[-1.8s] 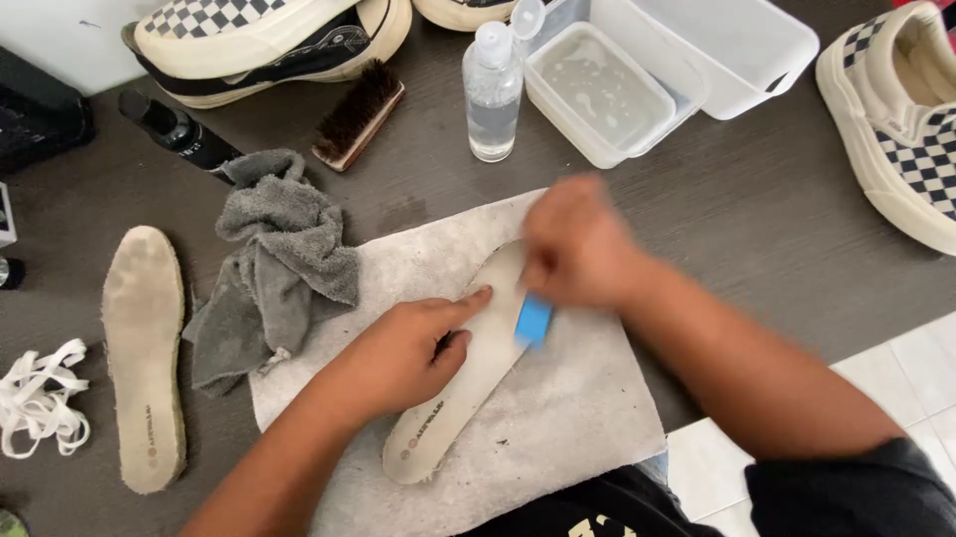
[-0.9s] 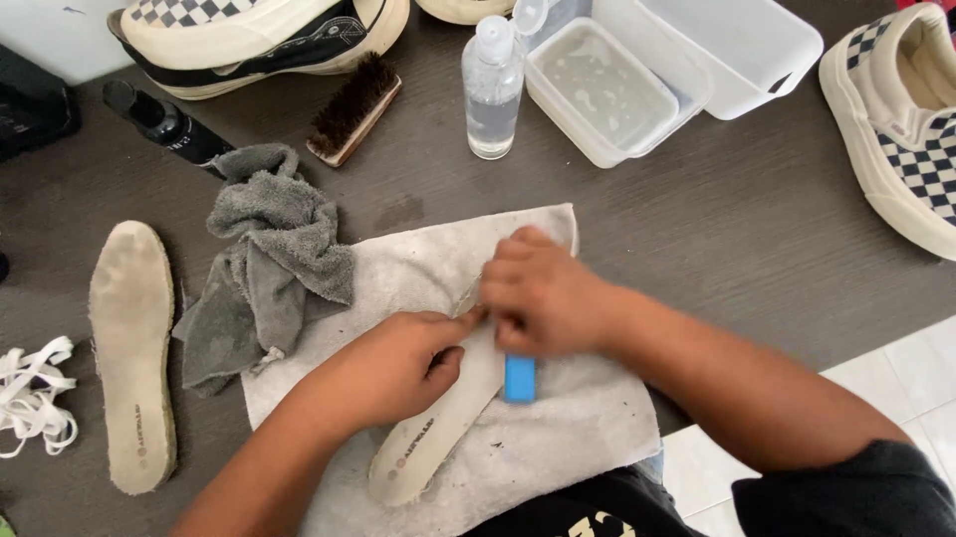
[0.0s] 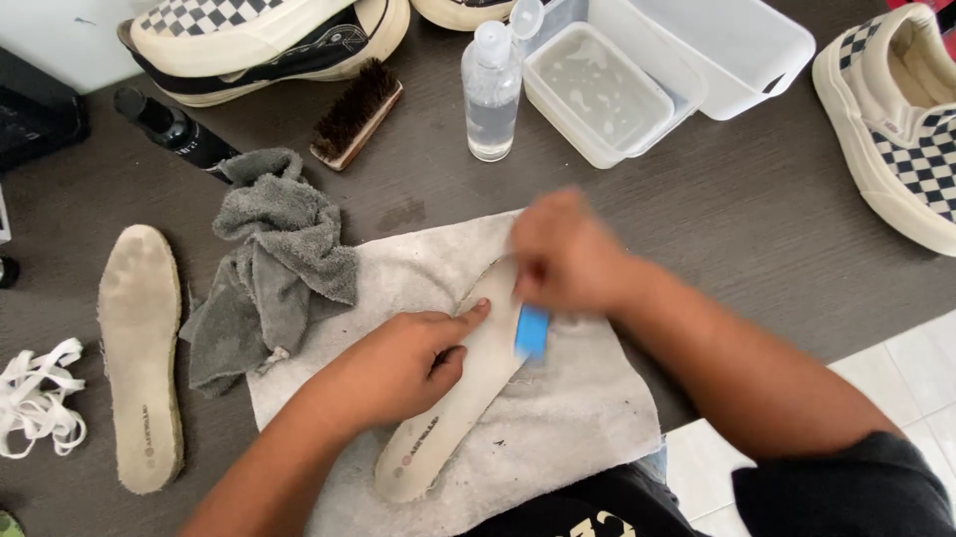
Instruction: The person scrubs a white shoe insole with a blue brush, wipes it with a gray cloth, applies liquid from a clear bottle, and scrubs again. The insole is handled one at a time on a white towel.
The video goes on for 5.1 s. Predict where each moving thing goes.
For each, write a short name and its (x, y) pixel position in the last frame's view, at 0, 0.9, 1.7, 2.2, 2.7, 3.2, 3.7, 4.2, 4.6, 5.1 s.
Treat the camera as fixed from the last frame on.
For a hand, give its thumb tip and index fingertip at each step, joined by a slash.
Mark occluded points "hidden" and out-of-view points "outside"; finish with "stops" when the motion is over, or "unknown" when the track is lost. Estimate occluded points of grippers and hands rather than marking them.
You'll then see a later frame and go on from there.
blue and red scrub brush: (532, 330) (538, 314) (527, 308) (527, 306) (527, 293) (524, 309) (518, 345) (531, 360) (546, 300) (529, 326)
right hand: (516, 269)/(538, 271) (532, 250)/(559, 255) (517, 243)/(542, 252) (505, 246)/(529, 244) (522, 234)/(533, 233) (502, 252)/(519, 252) (493, 288)/(508, 289) (498, 308)/(515, 302) (531, 245)/(550, 240) (506, 270)/(524, 269)

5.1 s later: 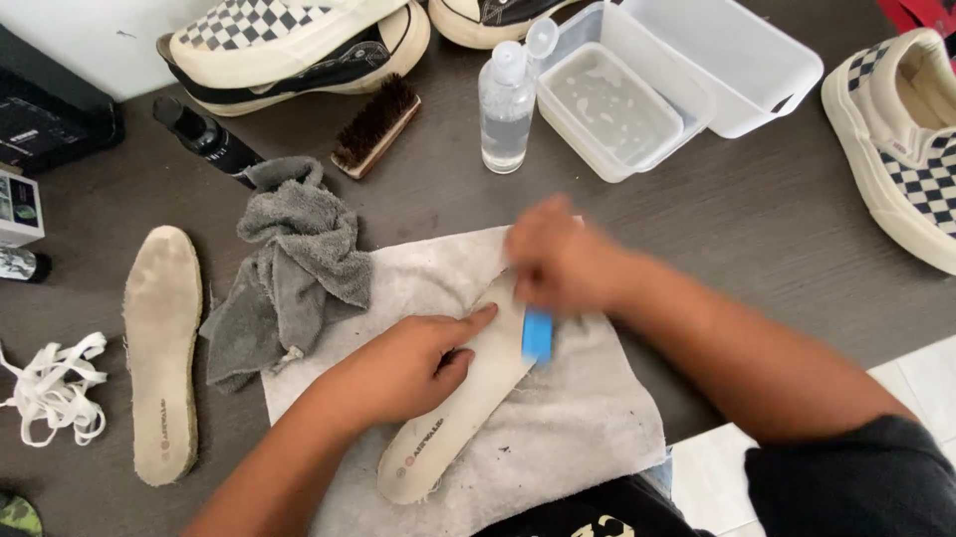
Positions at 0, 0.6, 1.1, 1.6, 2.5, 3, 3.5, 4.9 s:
blue and red scrub brush: (538, 333) (541, 302) (547, 323) (522, 359) (520, 290) (499, 344) (500, 364) (517, 375)
left hand: (466, 353)/(492, 313) (468, 351)/(492, 313) (464, 354)/(491, 312) (462, 352)/(487, 309) (466, 357)/(476, 296) (466, 357)/(475, 293) (465, 351)/(471, 332) (464, 351)/(476, 295)
right hand: (516, 276)/(534, 276) (522, 246)/(553, 247) (525, 263)/(548, 268) (491, 305)/(516, 310) (521, 234)/(541, 236) (480, 294)/(495, 297) (479, 311)/(488, 308) (483, 324)/(506, 322)

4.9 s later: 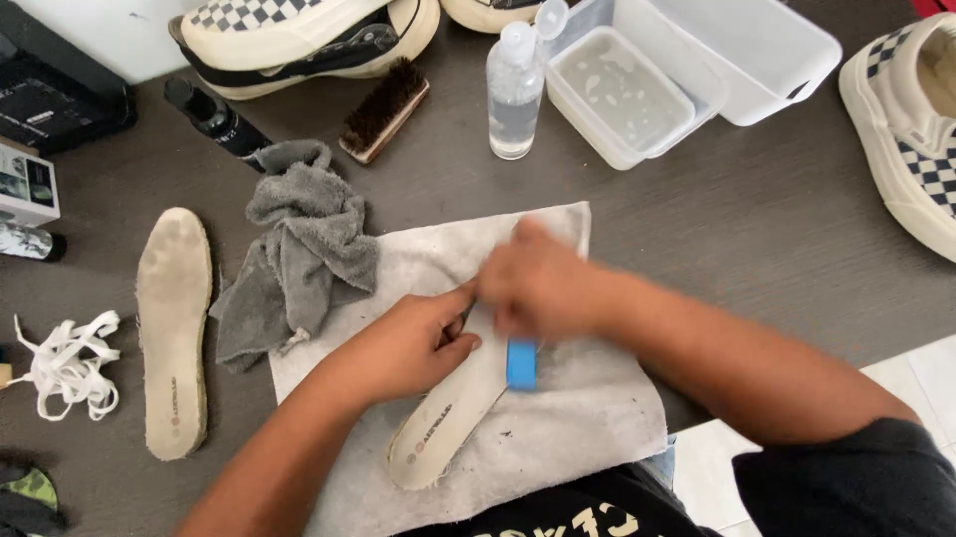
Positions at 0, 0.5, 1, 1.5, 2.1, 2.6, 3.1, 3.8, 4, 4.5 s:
white shoe insole: (476, 376) (484, 371) (483, 371) (480, 370) (484, 361) (482, 367) (488, 361) (485, 358) (487, 364) (485, 357)
blue and red scrub brush: (521, 362) (529, 287) (525, 272) (505, 317) (509, 286) (486, 338) (495, 294) (495, 279) (479, 329) (502, 291)
left hand: (470, 337)/(482, 282) (471, 337)/(484, 280) (470, 340)/(483, 289) (469, 344)/(468, 304) (468, 375)/(470, 305) (472, 377)/(460, 291) (474, 374)/(466, 284) (474, 375)/(459, 285) stops
right hand: (489, 311)/(511, 309) (521, 230)/(542, 233) (518, 219)/(538, 220) (487, 268)/(501, 275) (504, 234)/(519, 235) (473, 284)/(482, 283) (497, 239)/(506, 237) (500, 231)/(513, 229) (476, 275)/(489, 274) (507, 236)/(518, 237)

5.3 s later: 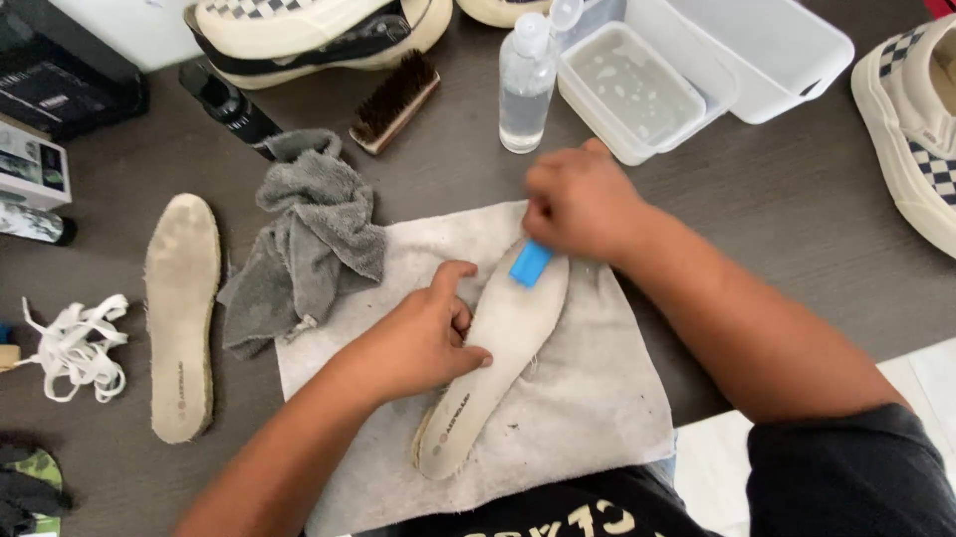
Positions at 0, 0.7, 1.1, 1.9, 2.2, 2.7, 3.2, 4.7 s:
white shoe insole: (497, 351) (492, 354) (495, 346) (489, 355) (490, 343) (444, 338) (418, 366) (398, 452)
blue and red scrub brush: (530, 263) (519, 334) (551, 259) (529, 347) (561, 223) (552, 214) (577, 245) (577, 245)
gray cloth: (305, 240) (305, 240) (305, 240) (305, 240) (305, 240) (305, 240) (305, 240) (449, 341)
left hand: (484, 356)/(470, 277) (481, 357)/(467, 278) (478, 356)/(466, 276) (483, 356)/(469, 278) (471, 355)/(477, 312) (425, 363)/(432, 323) (413, 386)/(408, 336) (395, 373)/(402, 310)
right hand: (531, 207)/(551, 209) (511, 268)/(528, 267) (548, 205)/(565, 209) (513, 287)/(535, 291) (571, 174)/(573, 203) (579, 222)/(584, 219) (449, 268)/(433, 223) (423, 348)/(420, 305)

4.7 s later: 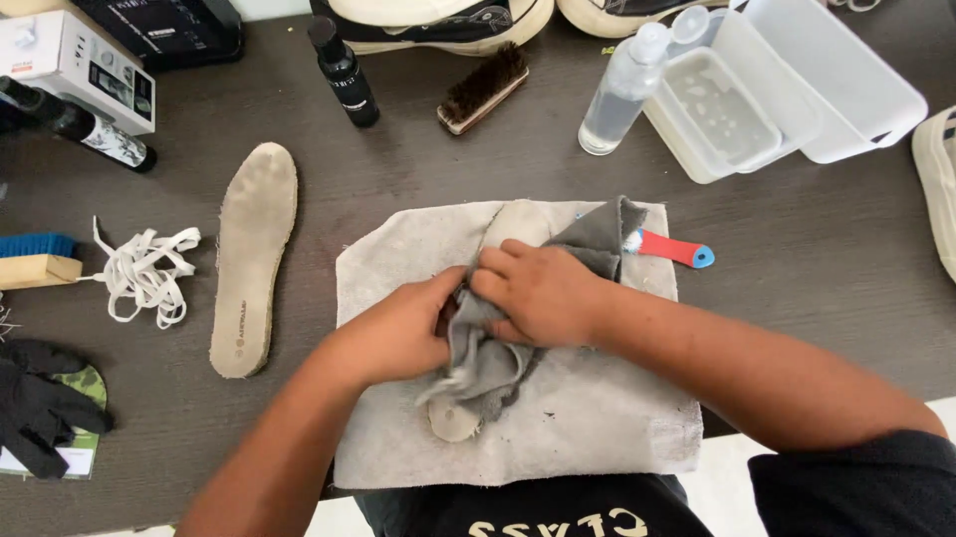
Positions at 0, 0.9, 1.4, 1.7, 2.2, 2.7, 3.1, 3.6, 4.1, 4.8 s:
white shoe insole: (456, 418) (491, 333) (465, 381) (452, 407) (479, 338) (446, 345) (453, 258) (466, 241) (488, 233) (498, 227)
gray cloth: (515, 321) (503, 178) (420, 323) (424, 321) (482, 204) (476, 188) (516, 168) stops
left hand: (464, 343)/(472, 286) (472, 360)/(467, 293) (463, 349)/(428, 346) (472, 341)/(446, 343) (457, 357)/(453, 289) (432, 353)/(445, 329) (449, 316)/(452, 270) (473, 288)/(468, 255) (412, 244)/(417, 234) (403, 249)/(410, 240)
right hand: (484, 326)/(487, 284) (497, 157)/(533, 126) (480, 266)/(473, 185) (467, 321)/(471, 287) (500, 176)/(528, 155) (523, 200)/(536, 159) (549, 397)/(537, 329) (584, 312)/(564, 281) (636, 244)/(625, 216) (651, 240)/(642, 190)

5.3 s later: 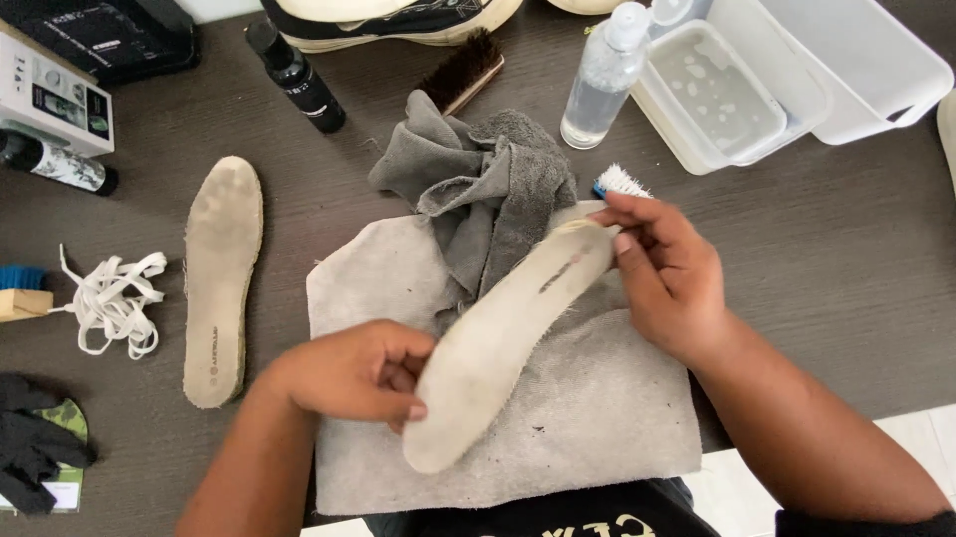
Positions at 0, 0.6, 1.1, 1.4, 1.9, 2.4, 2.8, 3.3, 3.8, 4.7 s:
white shoe insole: (503, 331) (494, 355) (492, 354) (494, 356) (496, 362) (503, 363) (505, 365) (500, 361) (493, 364) (487, 372)
blue and red scrub brush: (624, 186) (624, 186) (624, 186) (624, 186) (624, 186) (624, 186) (624, 186) (653, 221) (627, 190) hidden
gray cloth: (478, 194) (478, 194) (478, 194) (478, 194) (502, 184) (456, 150) (436, 147) stops
clear flip-cap bottle: (603, 78) (603, 78) (603, 78) (603, 78) (603, 78) (603, 78) (603, 78) (603, 78) (603, 78) (595, 163)
left hand: (432, 418)/(456, 396) (445, 426)/(446, 430) (445, 418)/(443, 426) (451, 370)/(460, 358) (499, 245)/(478, 143) (443, 162)/(433, 129) (501, 258)/(495, 227) (508, 304)/(499, 260) (513, 306)/(504, 266) (510, 314)/(506, 273)
right hand: (622, 237)/(610, 198) (584, 269)/(568, 245) (587, 272)/(564, 243) (588, 270)/(568, 248) (585, 277)/(568, 252) (586, 285)/(572, 246) (678, 239)/(701, 220) (657, 242)/(672, 217) (629, 198)/(669, 129) (569, 188)/(564, 173)

